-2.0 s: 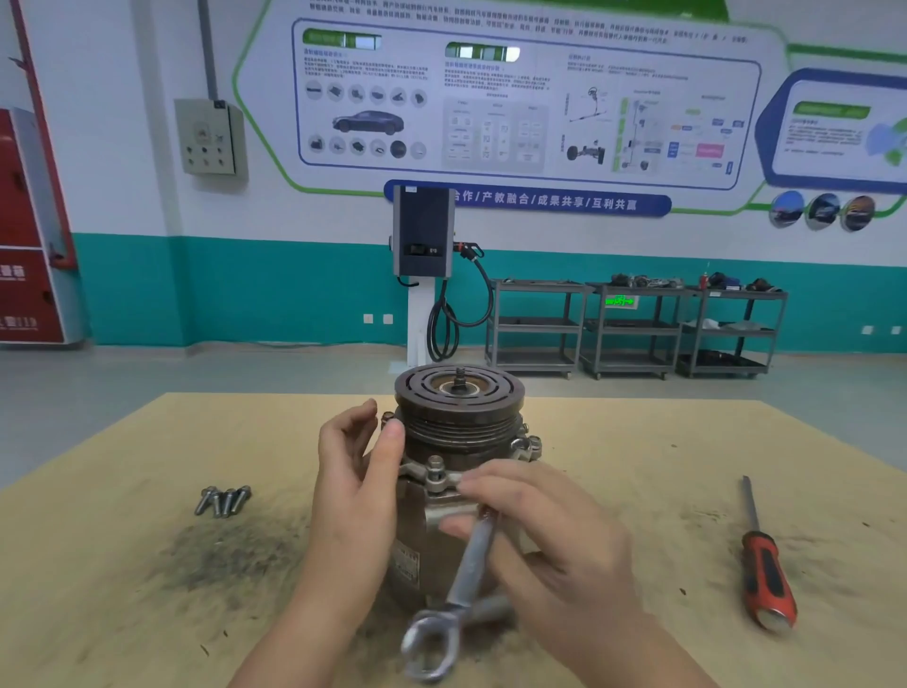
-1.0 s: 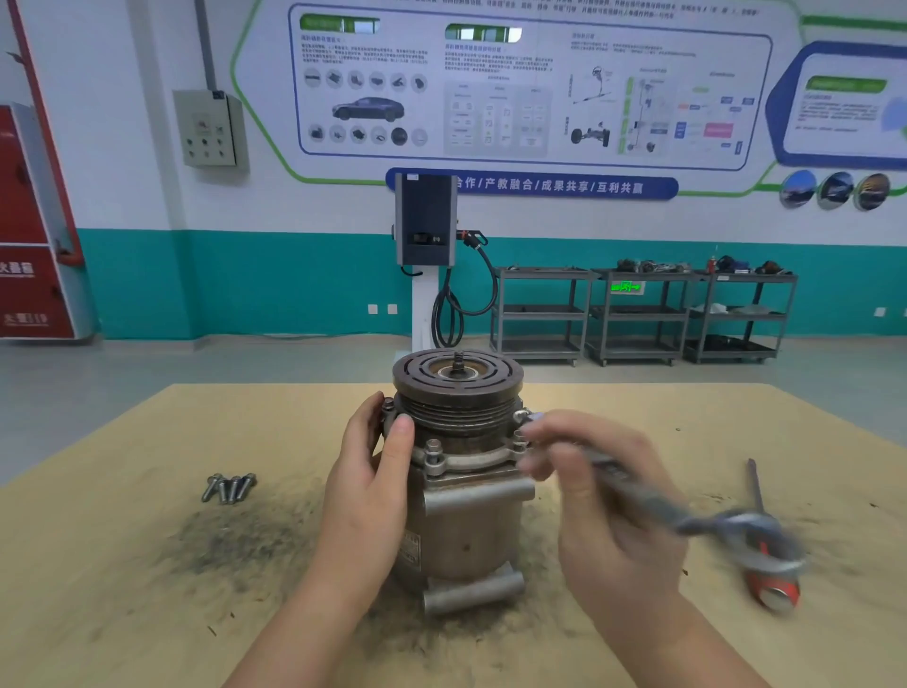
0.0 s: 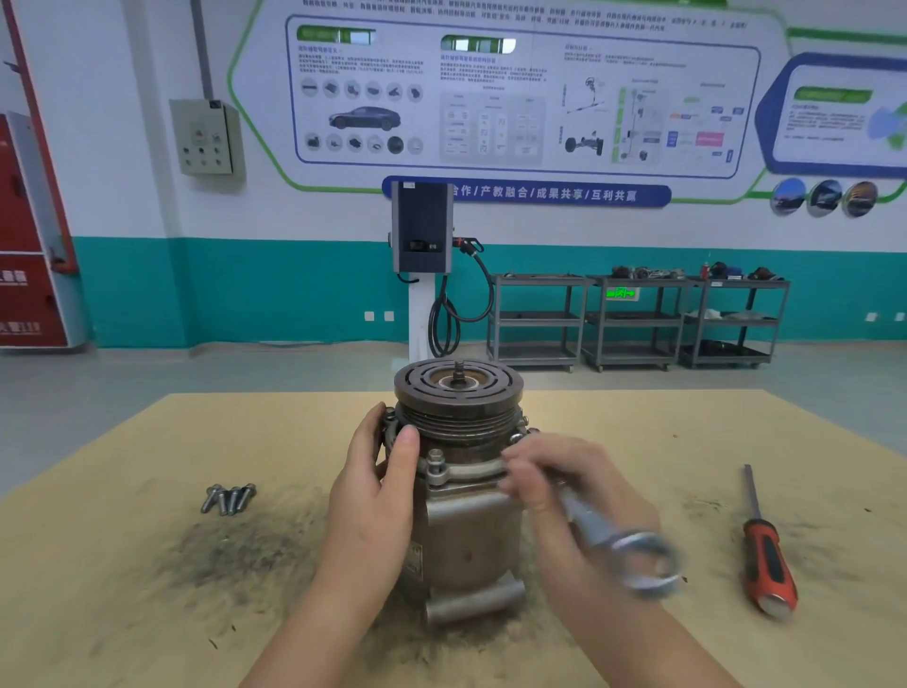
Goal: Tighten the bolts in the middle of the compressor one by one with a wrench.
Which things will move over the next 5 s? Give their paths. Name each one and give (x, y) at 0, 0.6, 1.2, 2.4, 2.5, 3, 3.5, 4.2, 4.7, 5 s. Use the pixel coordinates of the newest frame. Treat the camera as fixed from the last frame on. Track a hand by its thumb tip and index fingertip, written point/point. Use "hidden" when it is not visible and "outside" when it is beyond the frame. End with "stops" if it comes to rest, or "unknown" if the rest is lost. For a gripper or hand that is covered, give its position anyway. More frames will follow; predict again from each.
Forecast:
silver offset ring wrench: (577, 508) (660, 427) (634, 499) (654, 466) (581, 509) (667, 442) (618, 424) (559, 533) (679, 428) (615, 413)
left hand: (409, 433)/(401, 395) (407, 435)/(398, 402) (415, 439)/(398, 399) (414, 441)/(394, 421) (412, 444)/(393, 448) (388, 435)/(403, 421) (397, 444)/(412, 442) (383, 407)/(404, 407) (379, 404)/(403, 407) (461, 491)/(387, 380)
right hand: (513, 461)/(509, 451) (631, 400)/(634, 389) (574, 443)/(548, 445) (591, 429)/(586, 428) (516, 471)/(530, 459) (594, 414)/(587, 409) (602, 410)/(602, 406) (516, 465)/(502, 465) (637, 399)/(642, 393) (589, 413)/(591, 388)

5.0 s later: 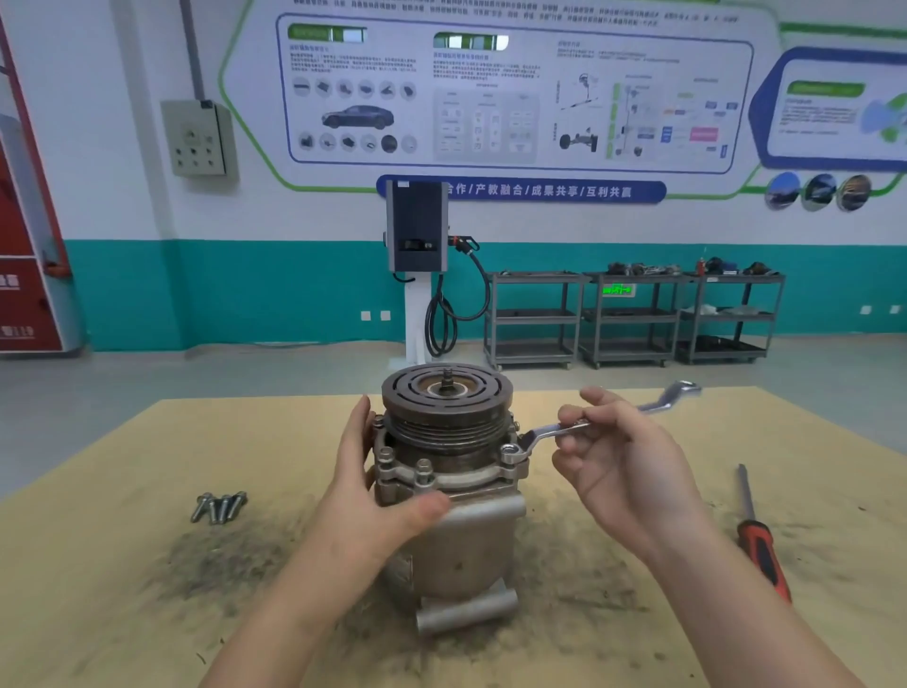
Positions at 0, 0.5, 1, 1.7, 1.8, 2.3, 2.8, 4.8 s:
silver offset ring wrench: (607, 418) (634, 542) (458, 587) (585, 403) (581, 399) (554, 405) (652, 490) (523, 475)
left hand: (447, 504)/(375, 387) (470, 486)/(354, 382) (468, 469)/(377, 376) (466, 497)/(381, 389) (467, 496)/(382, 385) (473, 489)/(385, 386) (472, 494)/(383, 383) (467, 484)/(387, 382)
right hand: (580, 419)/(581, 393) (579, 476)/(578, 470) (391, 491)/(385, 527) (580, 358)/(568, 375) (575, 354)/(561, 370) (537, 365)/(543, 376) (635, 444)/(622, 456) (484, 456)/(459, 436)

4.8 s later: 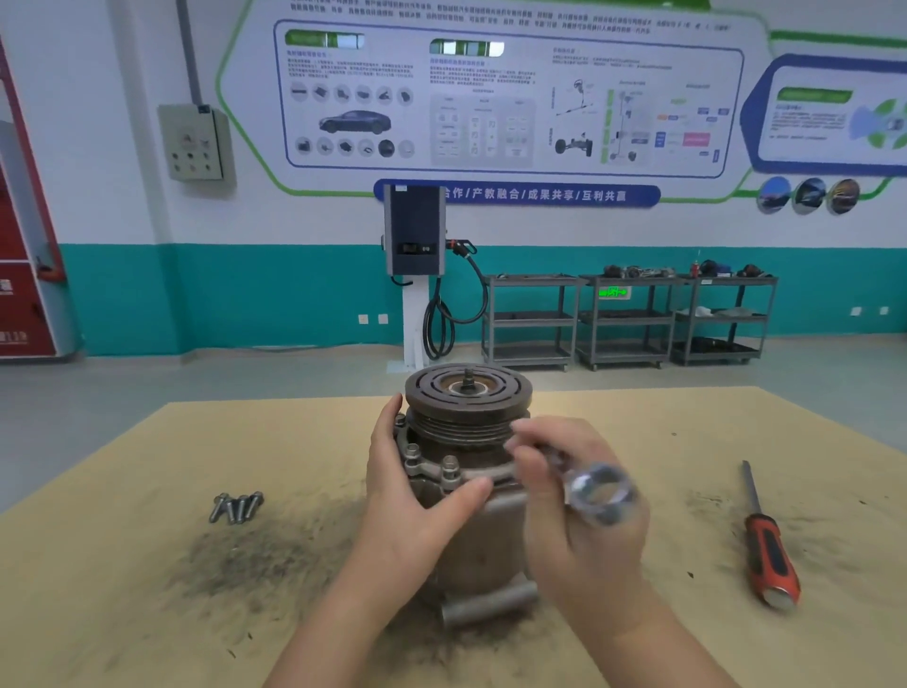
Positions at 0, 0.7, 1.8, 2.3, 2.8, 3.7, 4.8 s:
silver offset ring wrench: (558, 465) (667, 437) (620, 434) (630, 425) (672, 478) (622, 432) (630, 431)
left hand: (494, 478)/(410, 381) (488, 475)/(405, 389) (415, 446)/(403, 435) (393, 445)/(417, 447) (417, 451)/(427, 447) (410, 449)/(415, 454) (462, 448)/(447, 472)
right hand: (521, 448)/(495, 429) (667, 410)/(646, 416) (611, 414)/(602, 412) (623, 406)/(609, 405) (643, 434)/(604, 443) (611, 417)/(607, 417) (617, 411)/(612, 414)

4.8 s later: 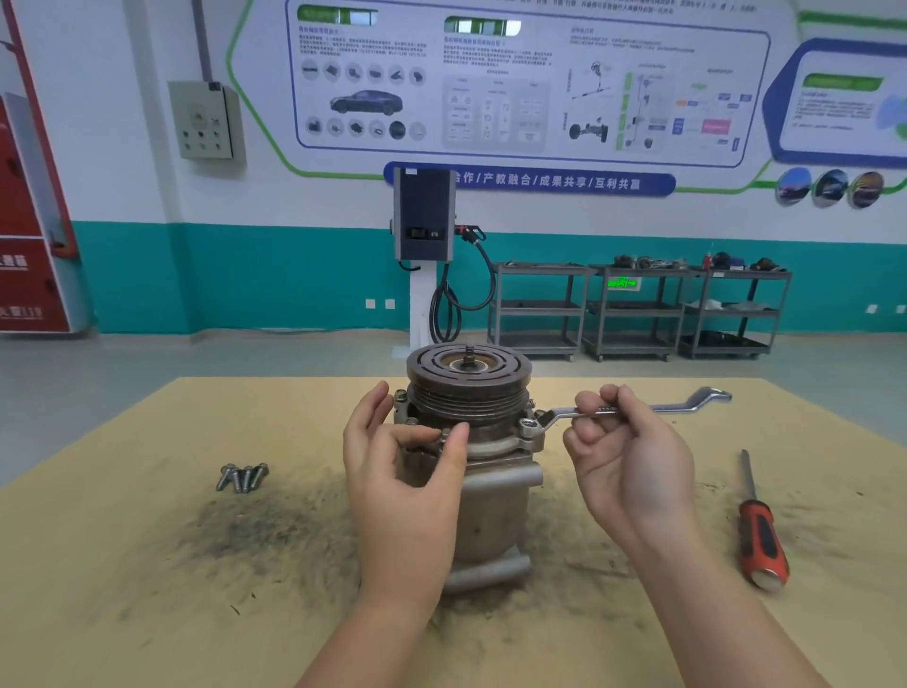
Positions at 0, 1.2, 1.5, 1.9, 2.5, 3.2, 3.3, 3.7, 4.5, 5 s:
silver offset ring wrench: (626, 411) (655, 419) (595, 487) (648, 412) (657, 426) (615, 391) (623, 398) (576, 497) (630, 407) (574, 503)
left hand: (460, 421)/(444, 444) (441, 434)/(456, 436) (467, 435)/(443, 440) (440, 428)/(448, 431) (438, 437)/(461, 435) (424, 429)/(436, 422) (424, 423)/(397, 404) (501, 471)/(395, 374) (497, 461)/(413, 373) (491, 460)/(426, 381)
right hand: (615, 392)/(608, 393) (616, 404)/(618, 393) (557, 431)/(540, 425) (611, 400)/(616, 381) (591, 405)/(601, 396) (586, 381)/(593, 378) (597, 388)/(602, 383) (529, 440)/(507, 433) (599, 398)/(605, 385) (525, 436)/(513, 426)

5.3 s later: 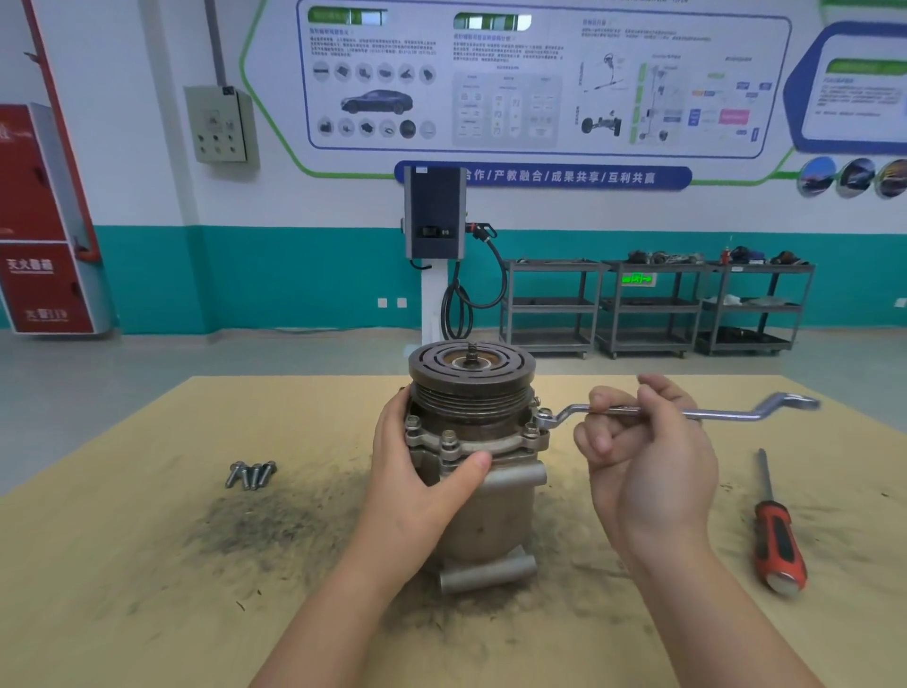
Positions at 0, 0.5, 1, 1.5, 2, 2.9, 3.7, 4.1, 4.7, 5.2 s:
silver offset ring wrench: (669, 413) (675, 447) (686, 417) (667, 430) (692, 419) (548, 485) (665, 429) (678, 471) (650, 417) (702, 446)
right hand: (636, 395)/(645, 383) (618, 414)/(627, 405) (616, 405)/(641, 383) (609, 417)/(632, 403) (620, 401)/(645, 382) (508, 437)/(505, 413) (613, 415)/(625, 406) (600, 417)/(625, 397) (599, 411)/(619, 401) (608, 407)/(634, 390)

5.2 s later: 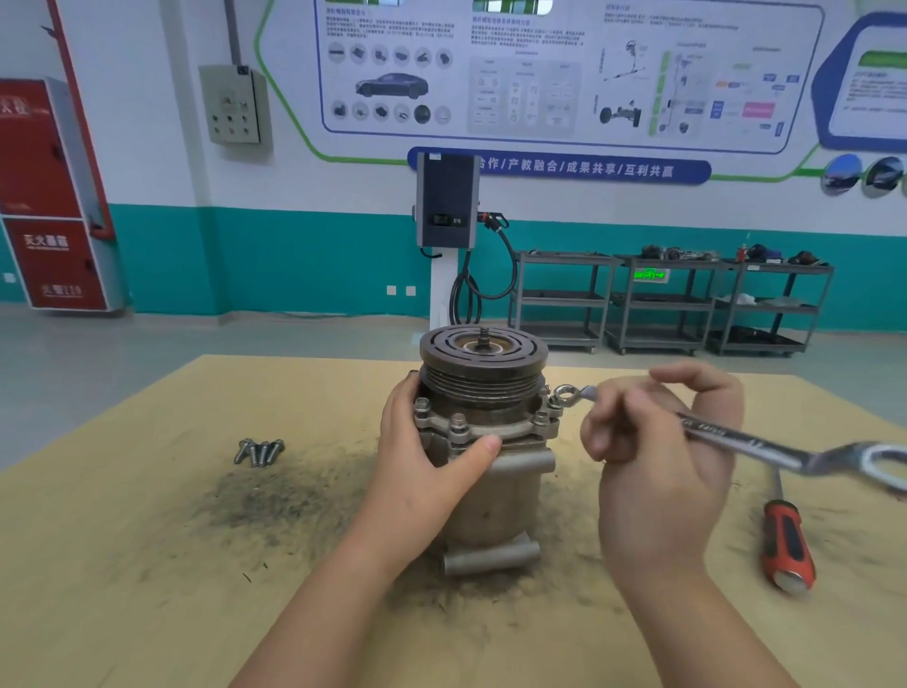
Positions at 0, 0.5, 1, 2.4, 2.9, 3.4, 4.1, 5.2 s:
silver offset ring wrench: (723, 437) (689, 428) (718, 417) (693, 447) (692, 415) (555, 500) (661, 415) (688, 450)
left hand: (501, 440)/(442, 369) (499, 436)/(444, 371) (499, 442)/(441, 371) (499, 440)/(443, 369) (497, 436)/(445, 374) (506, 445)/(444, 365) (497, 434)/(442, 372) (529, 423)/(406, 334)
right hand: (625, 395)/(654, 378) (614, 407)/(636, 397) (633, 394)/(664, 373) (608, 415)/(632, 407) (612, 400)/(646, 378) (513, 423)/(519, 415) (613, 399)/(640, 400) (658, 410)/(635, 411)

